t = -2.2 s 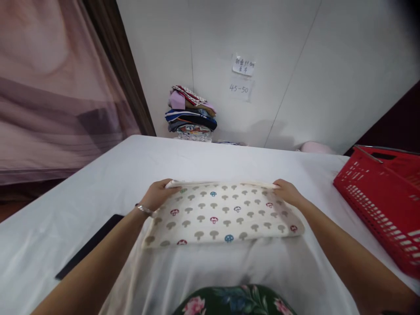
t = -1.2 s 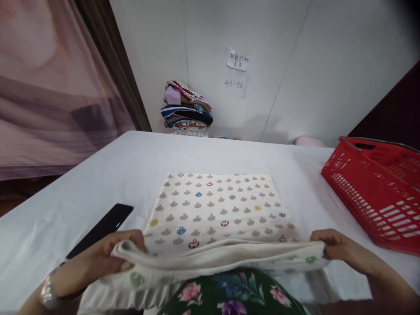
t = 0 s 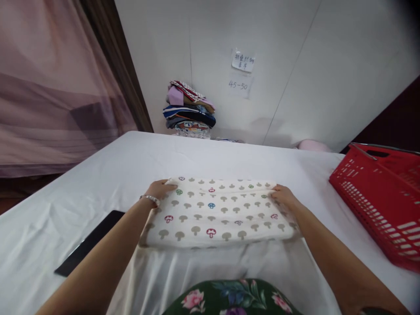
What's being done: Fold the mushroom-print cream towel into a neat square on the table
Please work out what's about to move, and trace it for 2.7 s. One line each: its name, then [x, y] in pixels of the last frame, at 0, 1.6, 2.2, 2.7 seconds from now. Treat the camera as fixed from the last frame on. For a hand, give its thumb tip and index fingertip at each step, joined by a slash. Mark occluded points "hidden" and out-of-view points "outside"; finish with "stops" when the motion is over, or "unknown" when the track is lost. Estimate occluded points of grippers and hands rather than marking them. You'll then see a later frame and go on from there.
mushroom-print cream towel: [220, 213] [225, 164] [223, 192] [223, 195]
left hand: [179, 186]/[177, 184] [194, 144]/[189, 143] [157, 223]/[159, 221] [158, 233]/[167, 221]
right hand: [275, 197]/[272, 195] [265, 154]/[262, 153] [290, 229]/[286, 226] [288, 232]/[283, 229]

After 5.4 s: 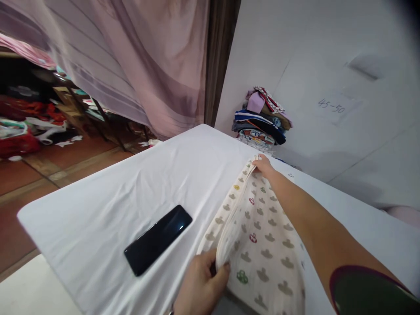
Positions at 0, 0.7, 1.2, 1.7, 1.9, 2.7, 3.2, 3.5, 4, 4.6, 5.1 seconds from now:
mushroom-print cream towel: [255, 236] [256, 228] [262, 229] [273, 240] [268, 235] [272, 243] [262, 239] [268, 246] [265, 240] stops
left hand: [232, 268]/[230, 274] [207, 249]/[202, 255] [214, 246]/[204, 258] [236, 246]/[224, 252] [225, 244]/[215, 253] [241, 251]/[229, 255] [216, 252]/[207, 259] [229, 250]/[219, 258] [231, 247]/[225, 251] [204, 260]/[197, 269] [239, 249]/[237, 222]
right hand: [251, 164]/[256, 155] [240, 205]/[237, 195] outside/[292, 277] [285, 298]/[294, 271] outside/[290, 289] [288, 311]/[307, 283] outside outside outside outside/[279, 305] [268, 281]/[264, 248]

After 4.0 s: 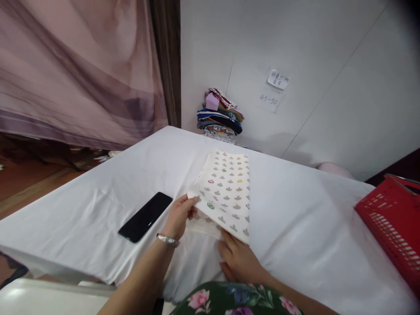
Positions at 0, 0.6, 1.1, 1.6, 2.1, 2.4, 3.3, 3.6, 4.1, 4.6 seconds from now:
left hand: [198, 198]/[196, 203] [185, 219]/[181, 226] [208, 203]/[205, 189] [208, 194]/[204, 190] [207, 174]/[205, 174] [208, 169]/[202, 168] [213, 151]/[211, 150] [213, 153]/[207, 150] [211, 160]/[207, 161] [205, 159]/[204, 161]
right hand: [223, 266]/[217, 245] [238, 226]/[229, 217] [230, 218]/[228, 203] [230, 195]/[234, 186] [234, 194]/[233, 187] [246, 186]/[246, 180] stops

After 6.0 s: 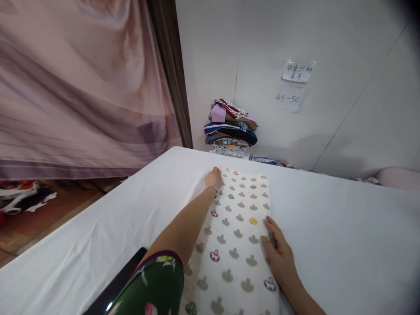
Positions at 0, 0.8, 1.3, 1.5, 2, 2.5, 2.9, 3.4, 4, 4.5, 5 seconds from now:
mushroom-print cream towel: [234, 236] [234, 247] [234, 245] [233, 245] [233, 245] [233, 246] [233, 245] [236, 243] [237, 247] [232, 250] [231, 243]
left hand: [219, 173]/[218, 174] [211, 201]/[208, 196] [207, 200]/[206, 202] [206, 201]/[206, 202] [213, 189]/[211, 192] [214, 187]/[210, 189] [213, 187]/[209, 187] [226, 225]/[217, 207] [216, 271]/[212, 241] outside/[232, 272] outside/[234, 270]
right hand: [264, 238]/[265, 222] [265, 238]/[264, 222] [264, 238]/[264, 222] [264, 238]/[264, 222] [263, 238]/[264, 221] [263, 239]/[264, 221] [263, 238]/[264, 221] [263, 239]/[263, 221] outside/[237, 276] [245, 216]/[248, 199] [248, 189]/[257, 181]

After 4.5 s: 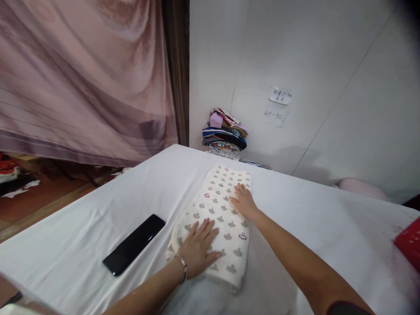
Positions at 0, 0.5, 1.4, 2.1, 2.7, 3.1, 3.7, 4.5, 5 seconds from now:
left hand: [220, 255]/[219, 230] [218, 254]/[220, 229] [219, 257]/[221, 230] [206, 229]/[209, 220] [188, 216]/[187, 218] [184, 218]/[184, 216] [185, 213]/[188, 213] stops
right hand: [231, 197]/[234, 187] [235, 181]/[242, 177] [215, 175]/[212, 173] [214, 173]/[211, 172] [211, 173]/[209, 173] [211, 175]/[208, 171] [210, 175]/[212, 172] [199, 196]/[203, 187] [209, 304]/[201, 267]

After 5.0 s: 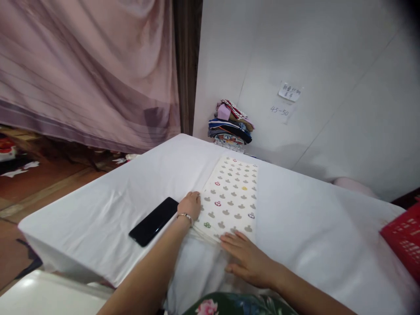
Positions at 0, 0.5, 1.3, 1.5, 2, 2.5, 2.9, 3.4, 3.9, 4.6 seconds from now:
mushroom-print cream towel: [230, 198] [233, 204] [237, 209] [236, 209] [236, 209] [247, 240] [237, 198] [235, 199] stops
left hand: [199, 197]/[200, 195] [197, 209]/[204, 209] [192, 247]/[208, 232] [187, 249]/[208, 232] [195, 230]/[210, 224] [204, 276]/[217, 258] [223, 172]/[221, 178] [219, 177]/[213, 173] unknown
right hand: [229, 269]/[219, 241] [260, 262]/[251, 239] [259, 266]/[250, 251] [257, 263]/[248, 248] [252, 251]/[247, 235] [288, 295]/[281, 287] [259, 183]/[255, 185] [255, 188]/[258, 181] [253, 179]/[254, 184] [241, 189]/[244, 181]

